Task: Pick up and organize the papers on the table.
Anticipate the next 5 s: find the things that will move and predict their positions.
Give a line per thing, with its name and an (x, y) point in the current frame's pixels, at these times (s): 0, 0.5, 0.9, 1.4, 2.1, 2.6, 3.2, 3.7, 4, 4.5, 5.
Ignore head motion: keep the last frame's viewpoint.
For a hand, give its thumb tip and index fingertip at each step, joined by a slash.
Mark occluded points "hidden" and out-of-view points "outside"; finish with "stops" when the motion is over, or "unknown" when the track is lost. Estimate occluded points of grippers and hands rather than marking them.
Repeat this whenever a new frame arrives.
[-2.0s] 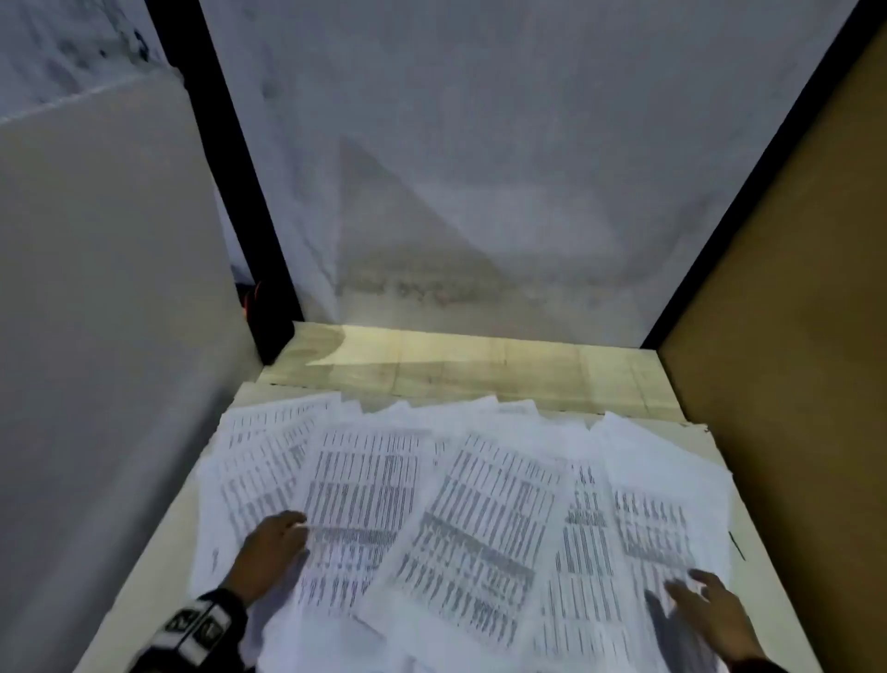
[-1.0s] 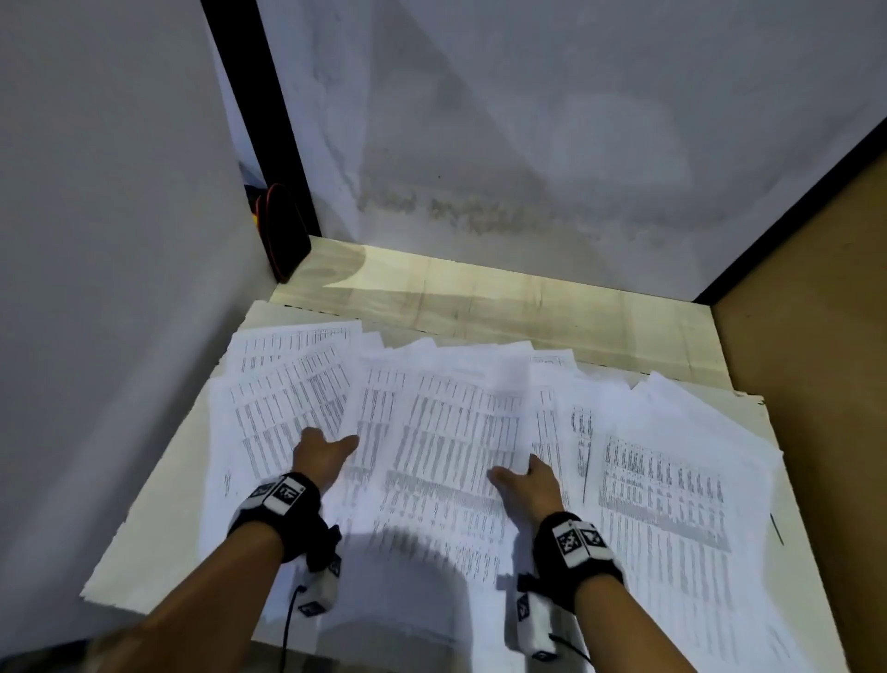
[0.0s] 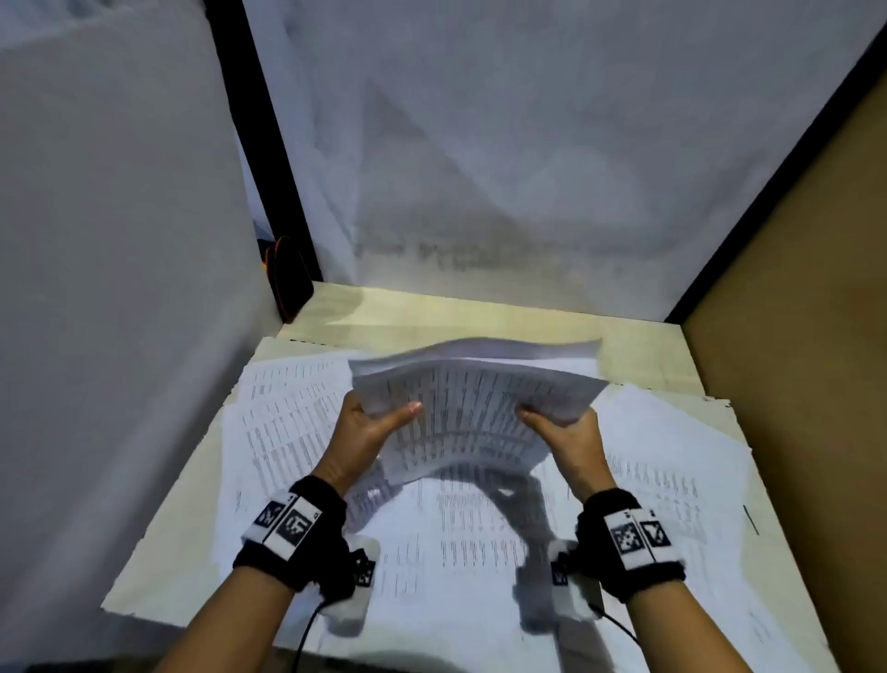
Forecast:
stack of printed papers: (471, 413) (506, 385) (479, 455) (487, 465) (486, 458) (525, 494) (530, 452) (538, 440) (531, 416) (527, 438) (531, 436)
small bunch of printed sheets: (672, 493) (672, 493) (645, 537) (635, 520) (858, 395) (534, 479) hidden hidden hidden hidden hidden
left hand: (429, 400)/(414, 379) (457, 411)/(461, 411) (429, 456)/(417, 476) (437, 471)/(430, 487) (441, 462)/(433, 480) (434, 416)/(464, 433) (493, 437)/(481, 421) (484, 414)/(467, 405) (496, 424)/(478, 390) (496, 413)/(471, 387) (482, 391)/(477, 368)
right hand: (517, 414)/(525, 393) (530, 391)/(549, 406) (715, 540)/(755, 561) (692, 527)/(696, 529) outside (612, 472)/(612, 445) (577, 449)/(598, 429) (611, 401)/(621, 368) (572, 420)/(583, 404) (573, 416)/(587, 393) (587, 401)/(606, 375)

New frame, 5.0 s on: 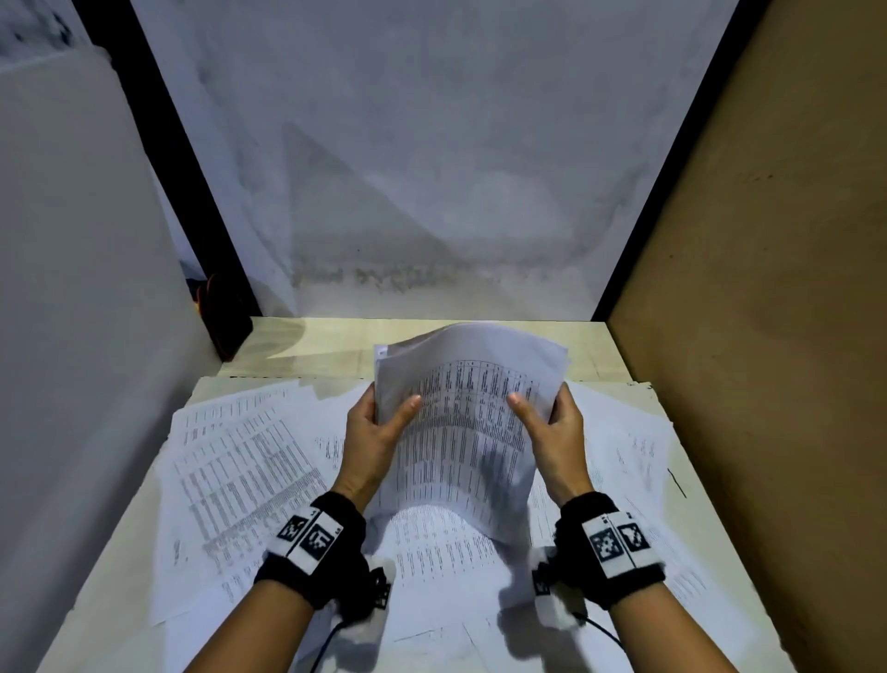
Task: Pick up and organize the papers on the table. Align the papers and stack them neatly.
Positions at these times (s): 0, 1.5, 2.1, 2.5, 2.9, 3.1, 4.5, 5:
stack of printed papers: (466, 430) (435, 462) (400, 480) (397, 488) (399, 495) (405, 500) (425, 464) (479, 373)
fanned bunch of printed sheets: (548, 476) (548, 476) (548, 474) (543, 481) (545, 483) (534, 488) (626, 393) (500, 358)
left hand: (415, 395)/(410, 375) (387, 473)/(369, 493) (356, 500)/(337, 520) (353, 509)/(334, 531) (354, 517)/(335, 540) (362, 522)/(339, 546) (412, 482)/(417, 480) (371, 380)/(404, 377)
right hand: (509, 390)/(526, 366) (573, 458)/(585, 451) (597, 488)/(642, 499) (590, 497)/(638, 515) (566, 501)/(605, 510) (567, 515)/(595, 506) (701, 445)/(681, 418) (558, 423)/(561, 405)

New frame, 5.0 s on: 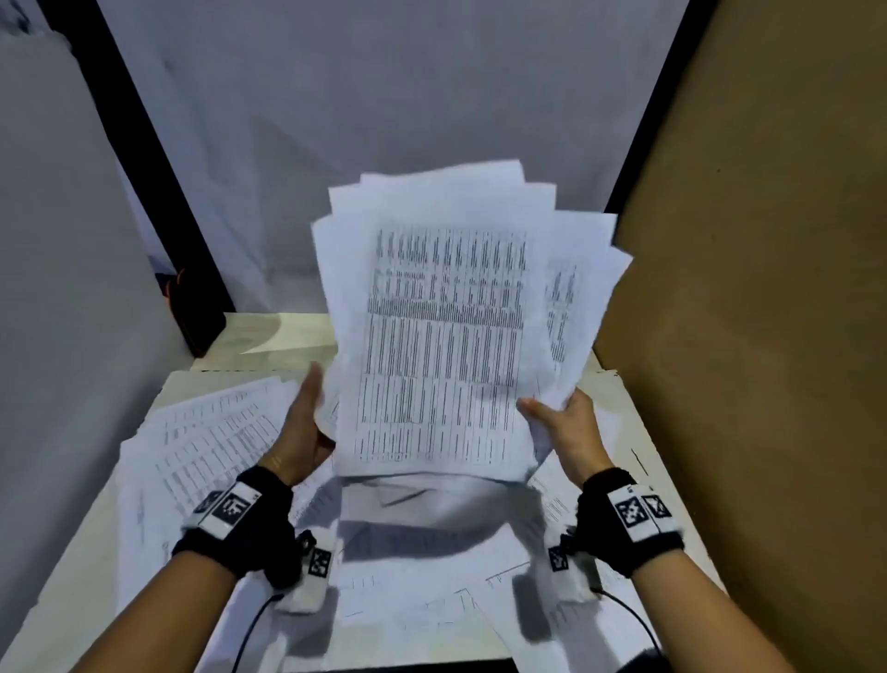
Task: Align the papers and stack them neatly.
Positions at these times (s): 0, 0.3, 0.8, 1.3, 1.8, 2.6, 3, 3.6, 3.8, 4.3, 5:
stack of printed papers: (443, 354) (437, 385) (443, 410) (442, 394) (445, 391) (438, 407) (434, 413) (434, 411) (433, 399) (432, 406) (433, 408)
left hand: (335, 357)/(371, 359) (394, 409)/(387, 380) (412, 396)/(391, 372) (398, 356)/(388, 335) (390, 287)/(377, 288) (377, 396)/(370, 383) (365, 415)/(358, 384) (375, 406)/(356, 376) (354, 388)/(352, 370) (356, 311)/(334, 314) (369, 405)/(361, 382)
right hand: (521, 401)/(523, 384) (484, 414)/(491, 390) (485, 390)/(495, 361) (495, 354)/(495, 356) (513, 305)/(508, 325) (482, 403)/(488, 394) (476, 418)/(480, 407) (481, 408)/(482, 395) (475, 391)/(486, 380) (517, 317)/(503, 342) (477, 416)/(477, 405)

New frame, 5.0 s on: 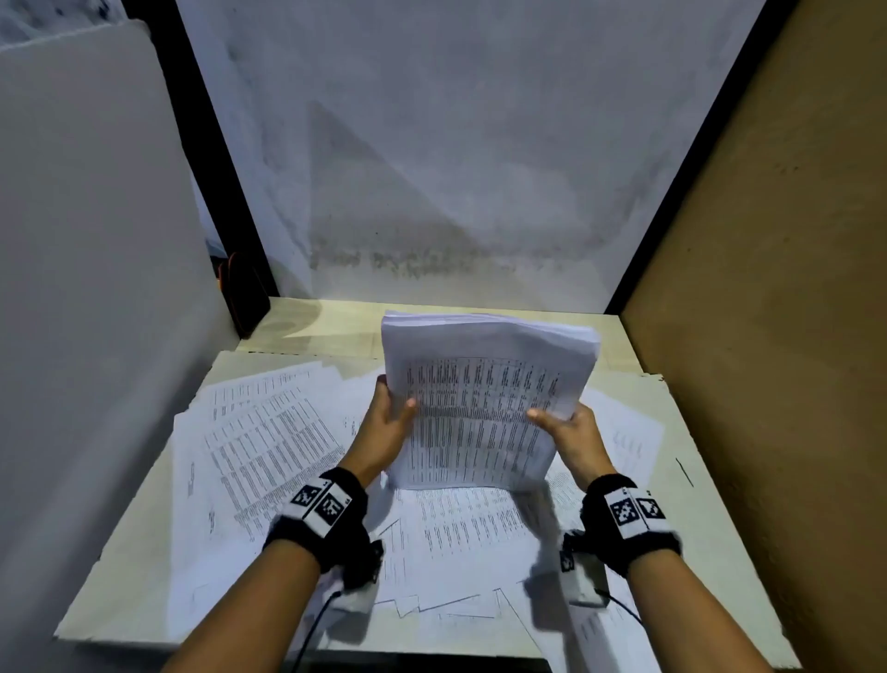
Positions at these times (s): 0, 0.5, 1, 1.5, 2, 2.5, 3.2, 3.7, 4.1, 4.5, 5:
stack of printed papers: (480, 402) (472, 386) (391, 443) (387, 442) (403, 435) (423, 446) (421, 426) (496, 397) (476, 302) (485, 419) (482, 373)
messy bunch of printed sheets: (471, 541) (471, 541) (521, 444) (507, 426) (525, 420) (563, 432) (673, 353) (516, 368) hidden hidden hidden
left hand: (417, 395)/(409, 372) (419, 414)/(420, 423) (345, 467)/(330, 481) (345, 466)/(328, 481) (361, 464)/(361, 471) (381, 468)/(383, 474) (380, 451)/(386, 449) (424, 437)/(440, 427) (423, 340)/(419, 335) (444, 397)/(429, 363) (442, 346)/(434, 324)
right hand: (524, 414)/(524, 403) (526, 393)/(526, 386) (566, 487)/(597, 490) (554, 464)/(574, 460) (583, 435)/(590, 435) (617, 451)/(624, 451) (760, 351)/(777, 342) (578, 401)/(566, 387) (544, 369)/(552, 364) (526, 392)/(536, 373) (529, 350)/(531, 334)

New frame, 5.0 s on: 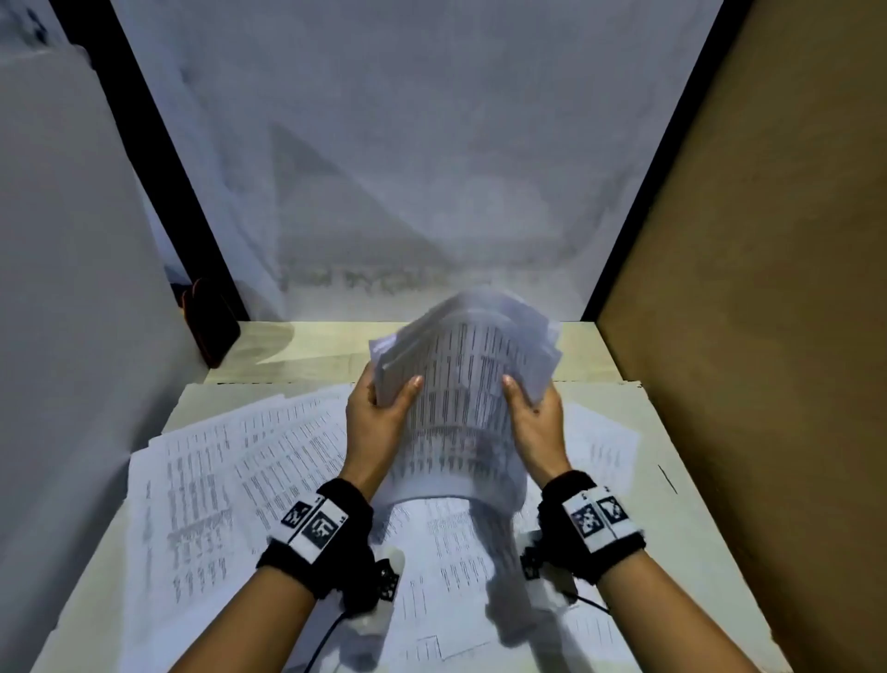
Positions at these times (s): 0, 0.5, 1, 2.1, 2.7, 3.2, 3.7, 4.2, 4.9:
stack of printed papers: (460, 402) (463, 409) (460, 409) (444, 391) (437, 373) (443, 415) (447, 415) (451, 429) (455, 408)
left hand: (417, 377)/(408, 355) (401, 328)/(398, 333) (384, 335)/(390, 331) (381, 396)/(377, 380) (365, 384)/(370, 376) (386, 433)/(381, 410) (388, 427)/(386, 408) (385, 429)/(396, 435) (374, 399)/(380, 387)
right hand: (507, 375)/(508, 358) (528, 328)/(524, 355) (537, 326)/(532, 360) (488, 399)/(488, 385) (501, 394)/(503, 375) (490, 445)/(493, 422) (483, 464)/(523, 428) (502, 401)/(513, 372) (506, 400)/(507, 385)

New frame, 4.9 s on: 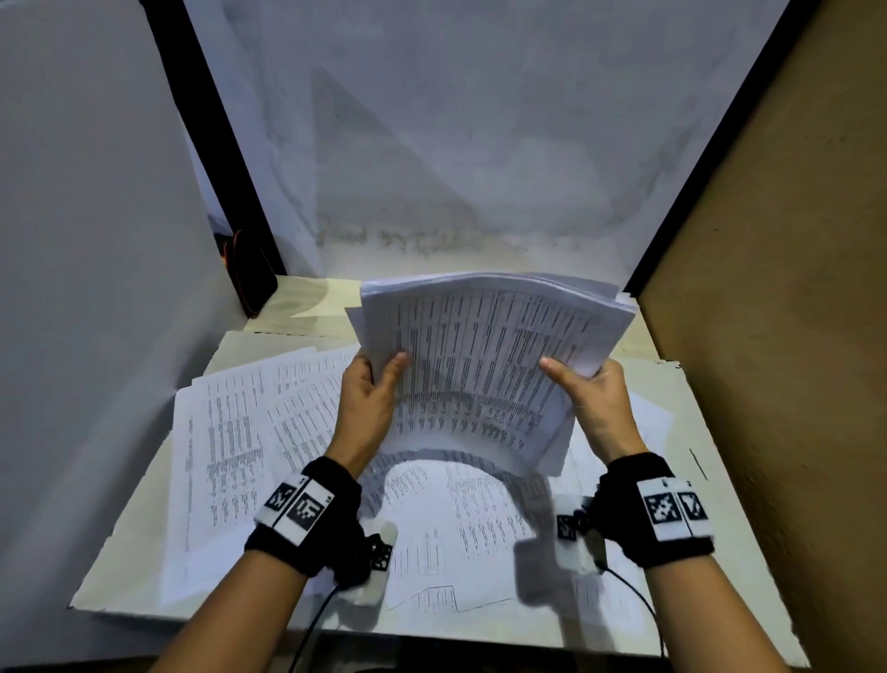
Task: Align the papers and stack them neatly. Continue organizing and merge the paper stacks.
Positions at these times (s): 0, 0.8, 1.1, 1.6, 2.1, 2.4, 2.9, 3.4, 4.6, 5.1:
stack of printed papers: (482, 368) (461, 386) (462, 386) (466, 385) (464, 393) (455, 376) (416, 396) (401, 412) (399, 443) (488, 421)
loose bunch of printed sheets: (482, 525) (482, 525) (482, 525) (482, 525) (482, 525) (482, 525) (482, 525) (517, 417) (638, 410) (529, 449)
left hand: (402, 353)/(408, 342) (404, 355)/(388, 327) (402, 353)/(393, 334) (393, 351)/(391, 331) (403, 383)/(387, 357) (412, 410)/(407, 394) (372, 419)/(360, 441) (361, 437)/(347, 459) (358, 468)/(342, 492) (439, 447)/(435, 460)
right hand: (535, 364)/(537, 349) (559, 301)/(557, 299) (562, 308)/(558, 314) (530, 378)/(543, 347) (505, 405)/(516, 385) (502, 399)/(502, 403) (589, 435)/(603, 443) (543, 464)/(577, 463) (735, 377)/(756, 378) (603, 428)/(595, 408)

